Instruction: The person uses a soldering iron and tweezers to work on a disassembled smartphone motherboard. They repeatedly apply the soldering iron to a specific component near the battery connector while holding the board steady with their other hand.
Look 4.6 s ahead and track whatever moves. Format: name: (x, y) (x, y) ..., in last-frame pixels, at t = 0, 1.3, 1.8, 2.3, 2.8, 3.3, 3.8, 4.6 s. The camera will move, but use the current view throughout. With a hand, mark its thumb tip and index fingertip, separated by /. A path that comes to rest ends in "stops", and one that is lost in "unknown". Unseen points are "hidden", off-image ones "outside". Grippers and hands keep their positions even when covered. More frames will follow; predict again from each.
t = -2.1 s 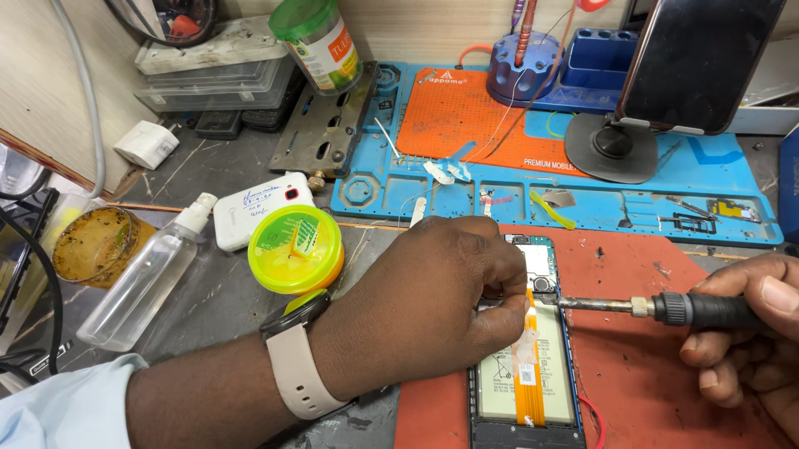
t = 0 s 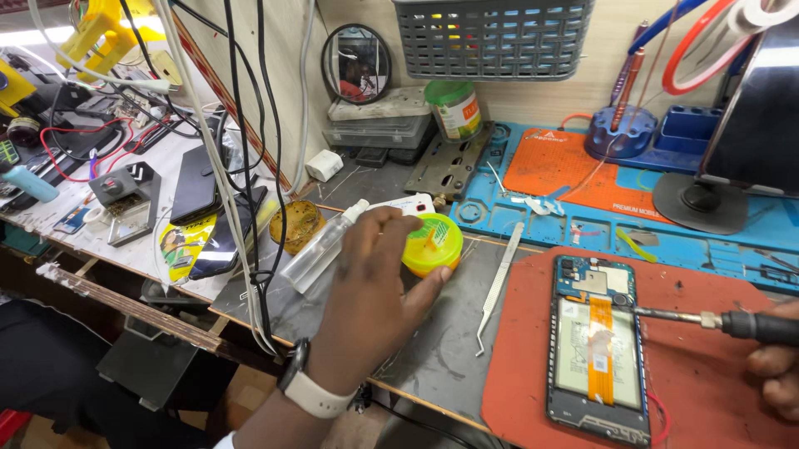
black-handled soldering iron: (753, 326) (736, 293) (742, 291) (748, 299) (746, 296) (737, 296) (745, 304) (753, 318)
metal tweezers: (498, 287) (428, 320) (425, 280) (421, 239) (393, 245) (403, 246) (419, 299) (561, 324)
left hand: (440, 275)/(416, 228) (403, 367)/(391, 341) (388, 274)/(392, 270) (408, 232)/(411, 228) (383, 243)/(388, 235) (403, 244)/(400, 240) (401, 313)/(403, 286) (546, 325)/(546, 316)
right hand: (772, 316)/(750, 343) (753, 296)/(773, 321) (797, 278)/(755, 301) outside/(756, 306) outside/(753, 308) (797, 284)/(750, 304) outside/(760, 311) outside/(767, 327)

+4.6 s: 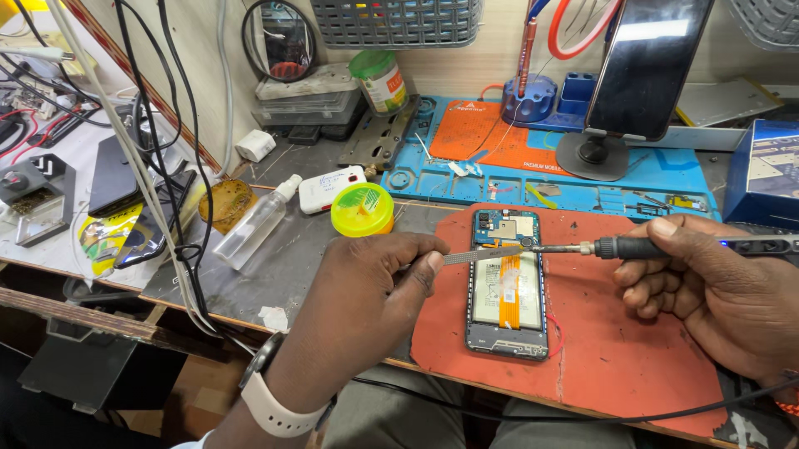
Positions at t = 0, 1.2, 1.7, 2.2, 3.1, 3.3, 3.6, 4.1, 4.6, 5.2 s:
metal tweezers: (452, 258) (458, 256) (458, 255) (450, 249) (449, 246) (450, 246) (443, 244) (447, 251) (419, 237) (362, 252)
left hand: (437, 258)/(440, 254) (439, 256)/(444, 255) (437, 255)/(443, 253) (430, 245)/(440, 249) (429, 243)/(439, 247) (430, 243)/(439, 246) (421, 242)/(431, 245) (426, 249)/(434, 249) (385, 239)/(395, 239) (346, 270)/(342, 258)

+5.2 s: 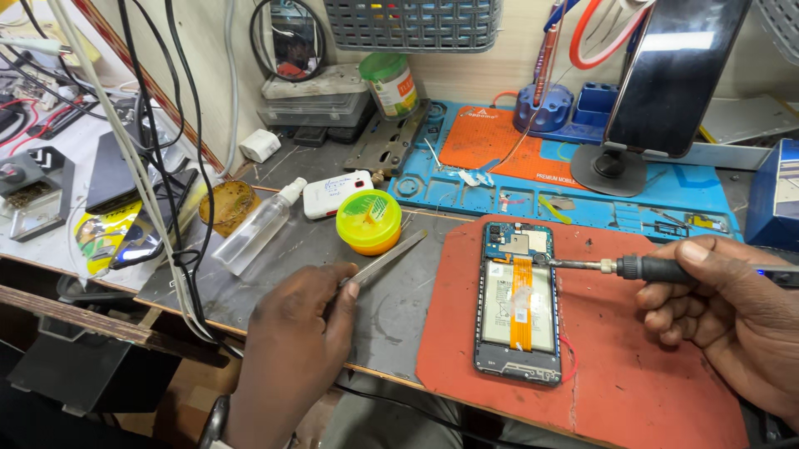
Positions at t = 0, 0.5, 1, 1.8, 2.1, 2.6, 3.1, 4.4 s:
black-handled soldering iron: (649, 268) (649, 262) (673, 297) (713, 336) (713, 339) stops
metal tweezers: (372, 268) hidden hidden hidden (401, 188) stops
thin solder wire: (522, 137) (517, 133) (519, 127) (506, 132) stops
left hand: (354, 286)/(351, 272) (441, 229)/(441, 221) (472, 207)/(469, 201) (482, 227)/(493, 219) (485, 230)/(493, 224) (486, 231)/(497, 224) (487, 229)/(497, 224) (487, 228)/(500, 218)
right hand: (699, 246)/(656, 267) (698, 239)/(656, 262) (725, 271)/(694, 292) (727, 336)/(722, 320) (723, 351)/(721, 323) (724, 379)/(730, 327) (741, 369)/(736, 334) (731, 375)/(741, 331)

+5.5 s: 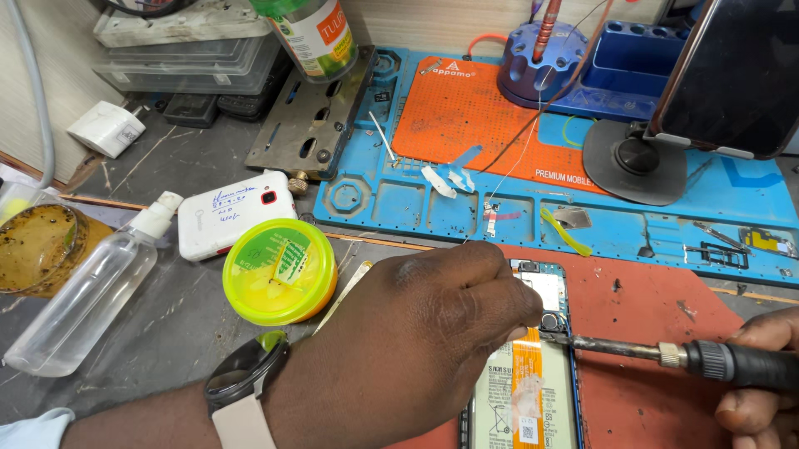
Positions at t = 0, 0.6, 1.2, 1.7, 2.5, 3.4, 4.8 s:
black-handled soldering iron: (733, 363) (729, 363) (729, 364) (732, 364) (732, 366) (708, 340) (705, 336)
thin solder wire: (527, 142) (525, 142) (524, 143) (528, 141) (531, 141) (522, 166) (534, 164)
left hand: (500, 336)/(527, 325) (499, 341)/(527, 328) (500, 341)/(527, 329) (505, 342)/(530, 332) (510, 344)/(536, 333) (514, 363)/(524, 348) (531, 385)/(506, 363)
right hand: (757, 397)/(747, 350) (723, 408)/(743, 355) (736, 408)/(748, 352) (738, 409)/(751, 354) (726, 406)/(750, 354) (794, 319)/(740, 340) (788, 309)/(721, 335)

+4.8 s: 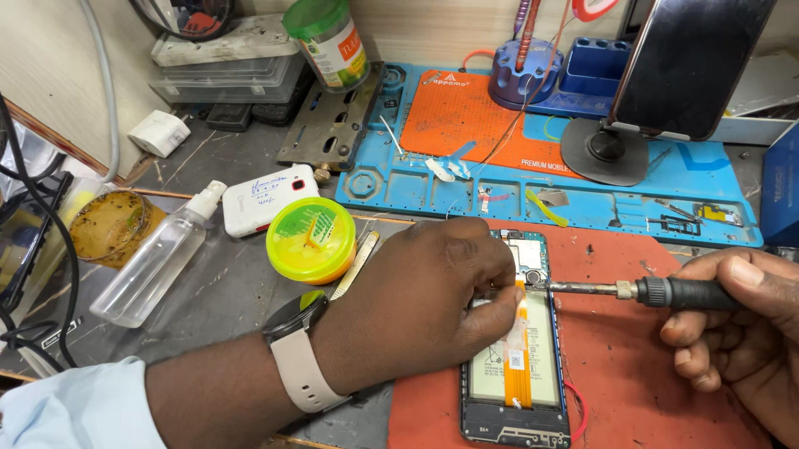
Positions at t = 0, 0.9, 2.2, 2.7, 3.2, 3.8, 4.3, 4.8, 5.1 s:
left hand: (514, 303)/(495, 291) (509, 299)/(496, 298) (508, 299)/(497, 293) (505, 295)/(487, 290) (528, 313)/(496, 305) (507, 292)/(495, 301) (507, 306)/(492, 306) stops
right hand: (739, 262)/(688, 292) (747, 265)/(698, 294) (759, 275)/(706, 296) (758, 275)/(706, 300) (759, 273)/(706, 299) (758, 275)/(705, 295) (761, 275)/(709, 301) stops

